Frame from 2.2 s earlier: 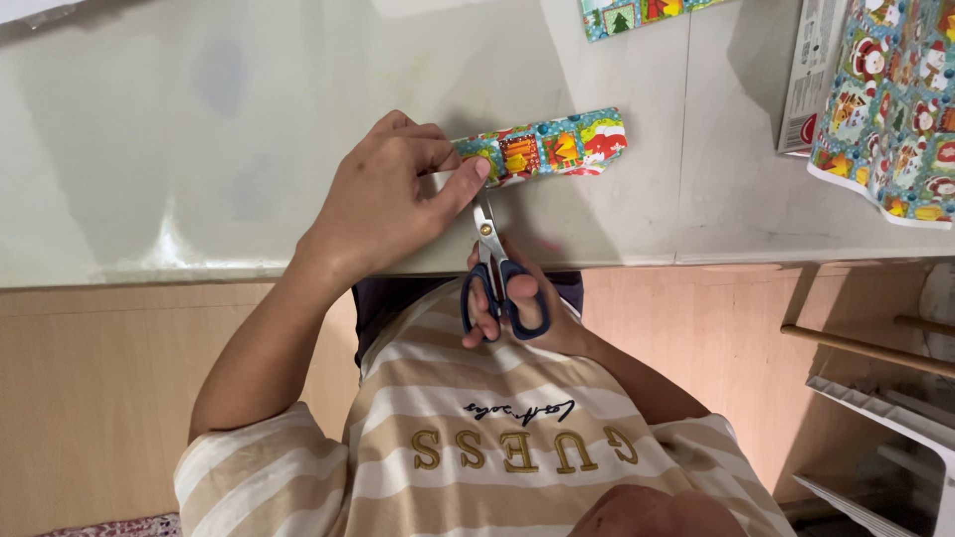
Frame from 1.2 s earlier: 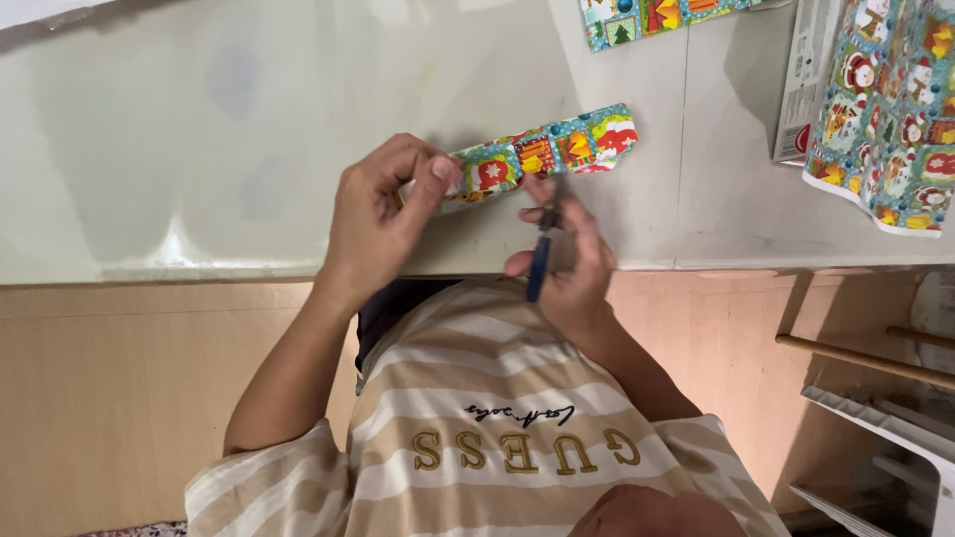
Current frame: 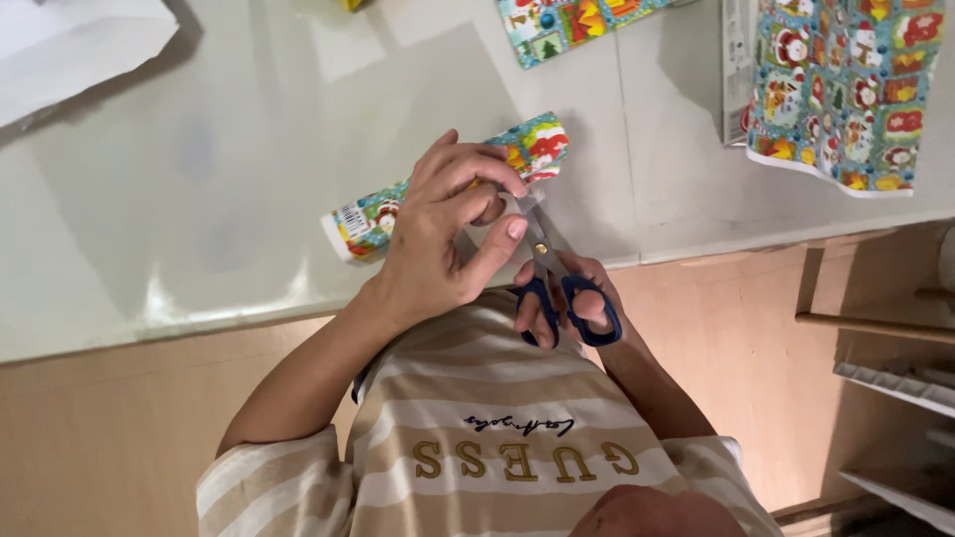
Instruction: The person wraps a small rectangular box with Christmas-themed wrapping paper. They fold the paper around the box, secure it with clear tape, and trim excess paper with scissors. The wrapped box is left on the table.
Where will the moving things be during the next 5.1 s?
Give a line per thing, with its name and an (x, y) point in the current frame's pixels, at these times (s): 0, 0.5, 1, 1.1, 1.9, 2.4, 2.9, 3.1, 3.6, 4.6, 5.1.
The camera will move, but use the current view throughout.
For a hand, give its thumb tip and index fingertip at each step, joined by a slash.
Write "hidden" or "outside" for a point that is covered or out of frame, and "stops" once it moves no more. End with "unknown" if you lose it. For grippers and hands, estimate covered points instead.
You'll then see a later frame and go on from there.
toothpaste box wrapped in Christmas paper: (448, 188) (448, 188) (448, 188) (448, 188) (445, 190) (495, 149) (509, 173) (488, 172) (522, 199) (519, 208) (519, 208)
blue-handled scissors: (551, 270) (579, 272) (580, 274) (582, 277) (658, 164) (635, 158) (624, 181) (573, 143) stops
roll of clear tape: (486, 207) (540, 207) (548, 198) (549, 202) (644, 103) (596, 113) stops
left hand: (521, 223)/(482, 237) (558, 233)/(531, 230) (561, 221)/(526, 225) (565, 218)/(523, 220) (477, 219)/(467, 115) (462, 179)/(459, 110) (464, 181)/(447, 184) (461, 199)/(416, 194) (477, 200)/(456, 206) (471, 218)/(521, 208) (479, 218)/(512, 209)
right hand: (600, 304)/(523, 277) (625, 307)/(546, 280) (620, 311)/(547, 280) (618, 320)/(547, 281) (633, 187)/(669, 155) (626, 194)/(655, 146) (620, 183)/(640, 149) (643, 165)/(678, 153) (555, 227)/(607, 178) (577, 223)/(574, 202) (573, 228)/(571, 191)

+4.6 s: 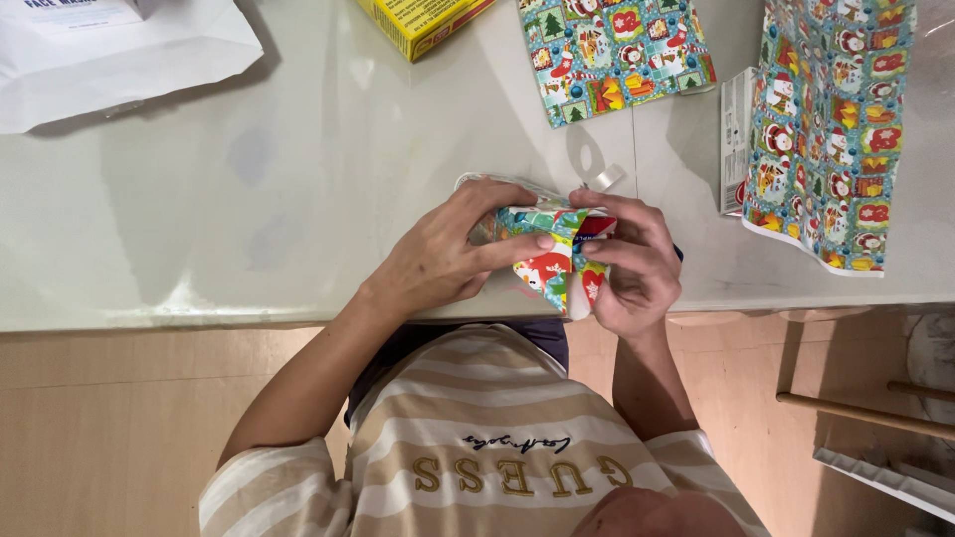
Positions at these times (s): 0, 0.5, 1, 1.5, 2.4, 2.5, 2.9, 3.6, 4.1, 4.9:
toothpaste box wrapped in Christmas paper: (546, 239) (546, 240) (551, 246) (560, 247) (488, 188) (498, 168) (496, 182) stops
left hand: (497, 251)/(548, 239) (505, 251)/(542, 238) (508, 255)/(553, 250) (516, 256)/(562, 255) (502, 245)/(510, 235) (493, 249)/(486, 242) (506, 259)/(508, 247) (474, 264)/(495, 247) (486, 261)/(482, 259) (470, 263)/(496, 241)
right hand: (592, 262)/(591, 243) (586, 267)/(588, 234) (605, 252)/(598, 241) (612, 226)/(618, 207) (582, 220)/(582, 204) (561, 243)/(554, 230) (556, 226)/(551, 218) (535, 257)/(525, 244) (525, 252)/(527, 253) (528, 262)/(541, 214)

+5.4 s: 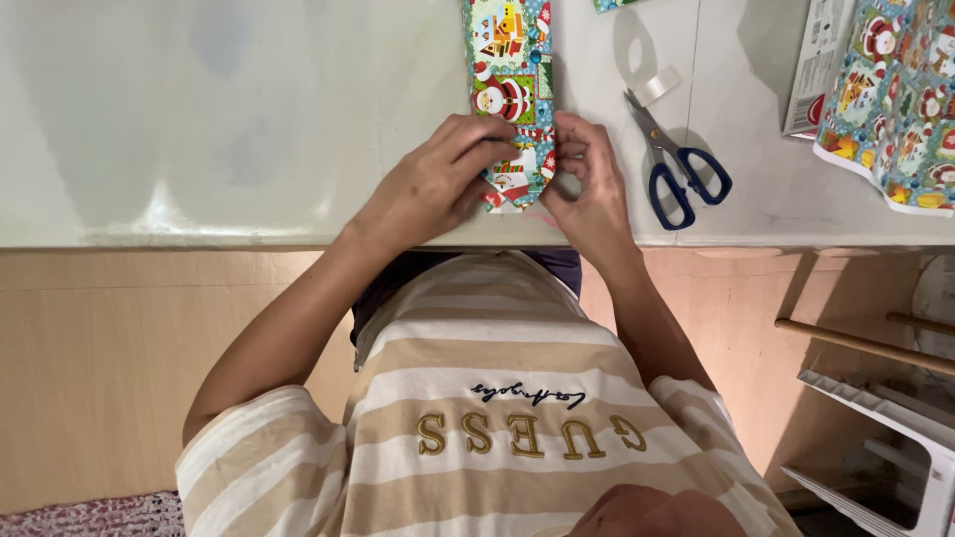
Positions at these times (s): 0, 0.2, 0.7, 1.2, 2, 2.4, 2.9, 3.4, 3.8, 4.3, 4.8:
left hand: (485, 188)/(513, 153) (492, 183)/(518, 150) (483, 177)/(518, 145) (492, 178)/(517, 148) (510, 182)/(518, 149) (497, 178)/(519, 147) (479, 184)/(519, 144) (480, 181)/(517, 145) (483, 178)/(498, 159) (491, 174)/(488, 165) (499, 169)/(481, 171)
right hand: (532, 182)/(556, 118) (532, 182)/(551, 120) (536, 175)/(555, 113) (527, 183)/(550, 117) (545, 210)/(522, 203) (552, 201)/(530, 194) (534, 205)/(495, 187) (531, 207)/(496, 191) (554, 186)/(565, 173) (544, 162)/(546, 162) (541, 165)/(543, 168)

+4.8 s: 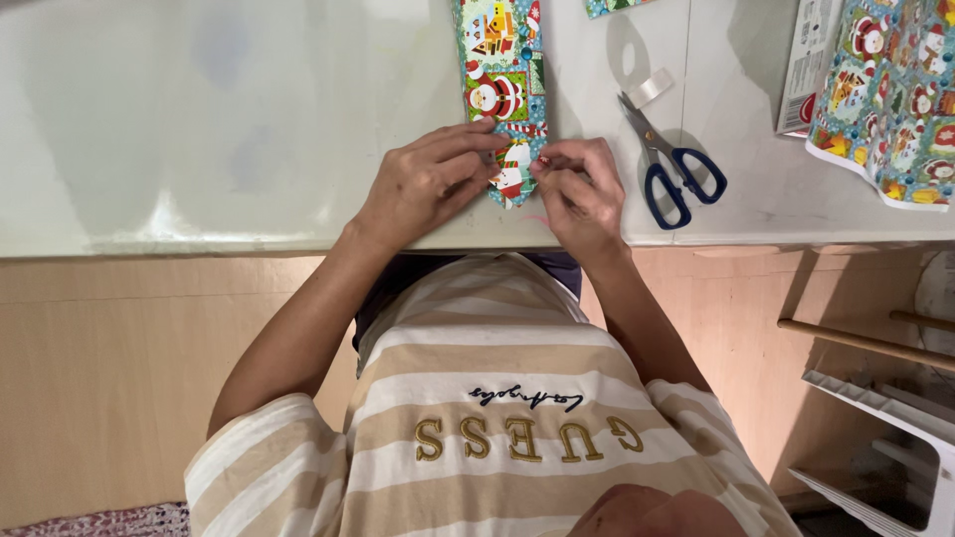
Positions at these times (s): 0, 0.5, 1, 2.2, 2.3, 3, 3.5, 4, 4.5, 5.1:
toothpaste box wrapped in Christmas paper: (500, 88) (500, 89) (500, 87) (501, 87) (501, 89) (500, 91) (499, 88) (497, 83) (501, 86) (506, 70)
left hand: (493, 172)/(476, 174) (492, 171)/(477, 173) (501, 179)/(484, 182) (522, 165)/(511, 126) (523, 169)/(511, 127) (503, 183)/(487, 157) (502, 173)/(504, 161) (498, 179)/(496, 166) (500, 177)/(501, 167) (498, 163)/(505, 126)
right hand: (536, 167)/(537, 170) (529, 204)/(523, 209) (562, 170)/(531, 152) (530, 161)/(540, 161) (525, 164)/(538, 160) (515, 177)/(540, 172) (531, 182)/(549, 158) (520, 173)/(538, 145) (523, 219)/(509, 209) (527, 163)/(531, 130)

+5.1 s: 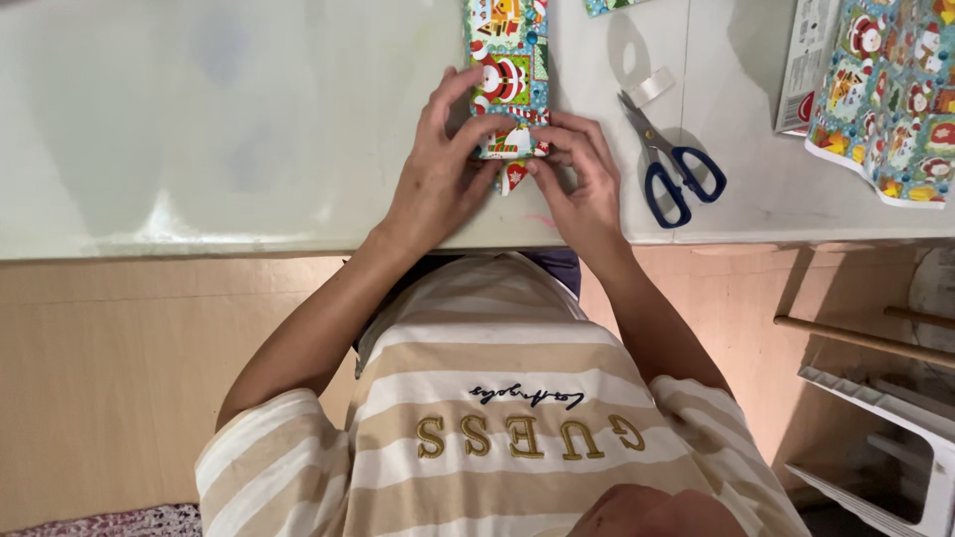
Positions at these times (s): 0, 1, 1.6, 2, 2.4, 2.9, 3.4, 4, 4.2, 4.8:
toothpaste box wrapped in Christmas paper: (507, 67) (526, 74) (528, 76) (540, 80) (539, 81) (542, 85) (539, 83) stops
left hand: (499, 161)/(507, 123) (522, 173)/(520, 141) (529, 178)/(527, 148) (538, 181)/(538, 152) (541, 181)/(542, 155) (536, 179)/(541, 160) (495, 193)/(541, 150) (504, 180)/(541, 165) (506, 182)/(541, 169) (504, 185)/(529, 167)
right hand: (528, 160)/(533, 127) (548, 188)/(551, 191) (535, 188)/(540, 191) (531, 191)/(528, 195) (546, 184)/(550, 191) (541, 179)/(557, 189) (550, 202)/(574, 176) (556, 173)/(563, 161) (554, 174)/(561, 164) (546, 181)/(534, 176)

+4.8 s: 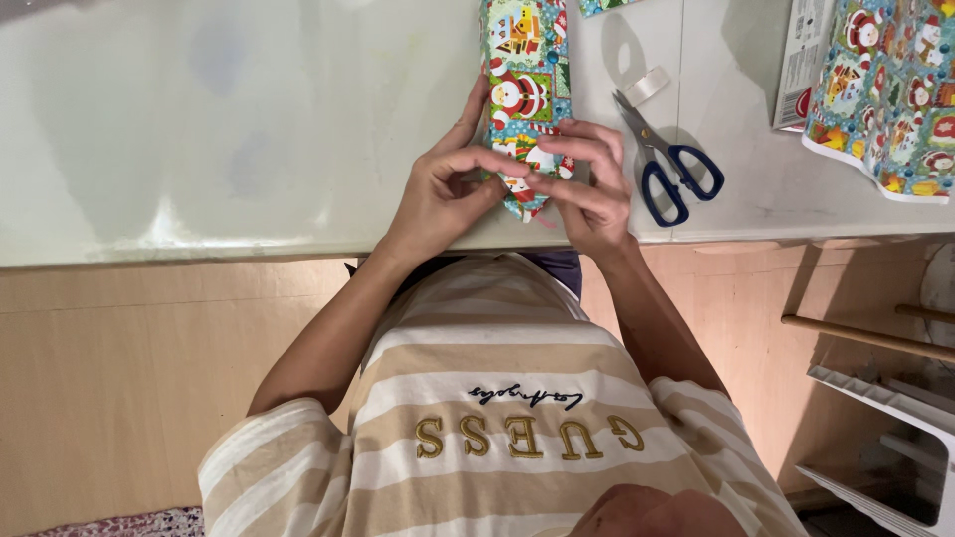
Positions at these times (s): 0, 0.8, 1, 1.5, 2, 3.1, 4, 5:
toothpaste box wrapped in Christmas paper: (527, 84) (521, 82) (520, 82) (525, 81) (527, 81) (585, 58) (561, 152) (570, 177)
left hand: (498, 187)/(522, 169) (511, 179)/(516, 161) (511, 178)/(513, 161) (518, 181)/(521, 166) (521, 183)/(526, 165) (496, 175)/(503, 172) (545, 206)/(508, 104) (540, 224)/(518, 183)
right hand: (540, 183)/(527, 178) (516, 216)/(523, 189) (505, 222)/(527, 193) (528, 181)/(548, 184) (526, 178)/(549, 181) (536, 160)/(566, 99) (527, 207)/(533, 150) (562, 216)/(626, 175)

